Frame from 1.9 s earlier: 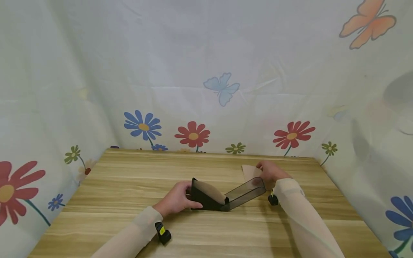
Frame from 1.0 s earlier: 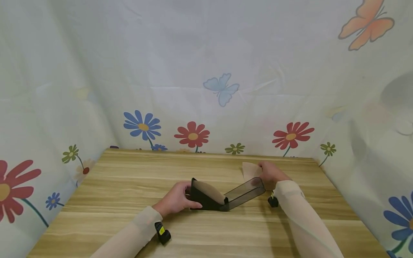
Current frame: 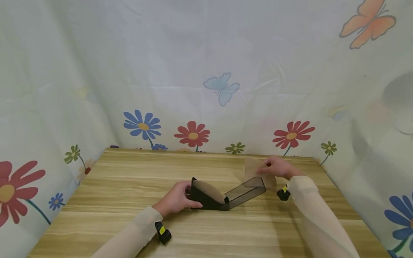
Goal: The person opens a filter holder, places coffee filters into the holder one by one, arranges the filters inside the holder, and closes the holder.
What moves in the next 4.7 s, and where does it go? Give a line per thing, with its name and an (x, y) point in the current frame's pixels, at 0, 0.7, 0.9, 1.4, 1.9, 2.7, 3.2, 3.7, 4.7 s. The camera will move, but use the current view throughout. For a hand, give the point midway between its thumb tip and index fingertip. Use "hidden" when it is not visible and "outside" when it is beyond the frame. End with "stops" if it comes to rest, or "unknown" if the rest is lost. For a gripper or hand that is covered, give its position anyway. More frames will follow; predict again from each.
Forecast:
brown paper coffee filter: (257, 171) (254, 164) (250, 162) (236, 162) (225, 171) (220, 177) (215, 184) (210, 188) (208, 189)
right hand: (263, 172) (263, 163) (262, 160) (243, 159) (230, 168) (227, 175) (222, 181) (216, 188) (214, 188)

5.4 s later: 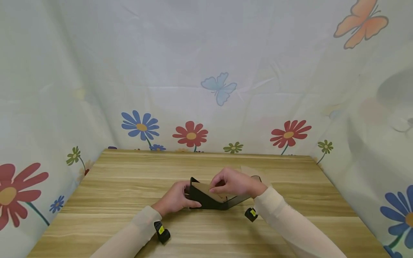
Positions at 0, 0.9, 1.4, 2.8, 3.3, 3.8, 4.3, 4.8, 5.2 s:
right hand: (213, 192) (215, 196) (210, 190) (211, 195) (215, 184) (232, 165) (247, 159) (251, 167) (254, 170)

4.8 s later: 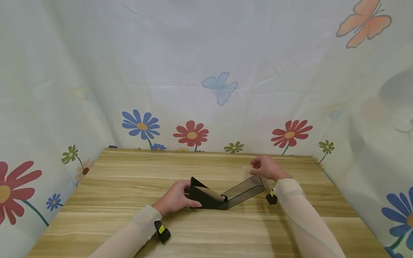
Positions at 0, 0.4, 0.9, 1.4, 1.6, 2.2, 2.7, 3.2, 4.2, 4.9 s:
brown paper coffee filter: (256, 177) (255, 176) (253, 176) (253, 174) (253, 173) (253, 172) (253, 171) (254, 170) (252, 166) (243, 160)
right hand: (252, 167) (255, 170) (254, 174) (257, 175) (257, 175) (255, 175) (254, 173) (259, 168) (258, 163) (250, 157)

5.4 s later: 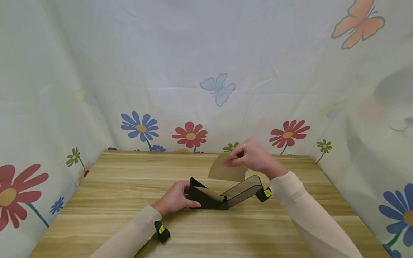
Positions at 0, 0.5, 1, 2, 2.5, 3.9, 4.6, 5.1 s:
brown paper coffee filter: (226, 168) (219, 177) (215, 181) (209, 186) (207, 188) (205, 190) stops
right hand: (228, 163) (221, 173) (218, 177) (212, 185) (212, 189) (211, 194) (211, 198) (209, 197)

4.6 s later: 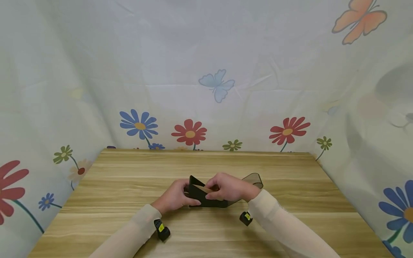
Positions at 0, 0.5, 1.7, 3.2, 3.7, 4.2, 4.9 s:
right hand: (210, 196) (208, 195) (247, 171) (245, 173) (232, 172) (216, 173) (203, 176)

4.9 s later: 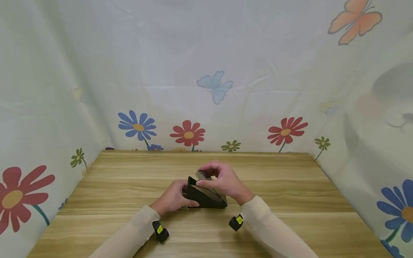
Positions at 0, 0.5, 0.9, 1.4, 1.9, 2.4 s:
right hand: (201, 176) (196, 179) (194, 181) stops

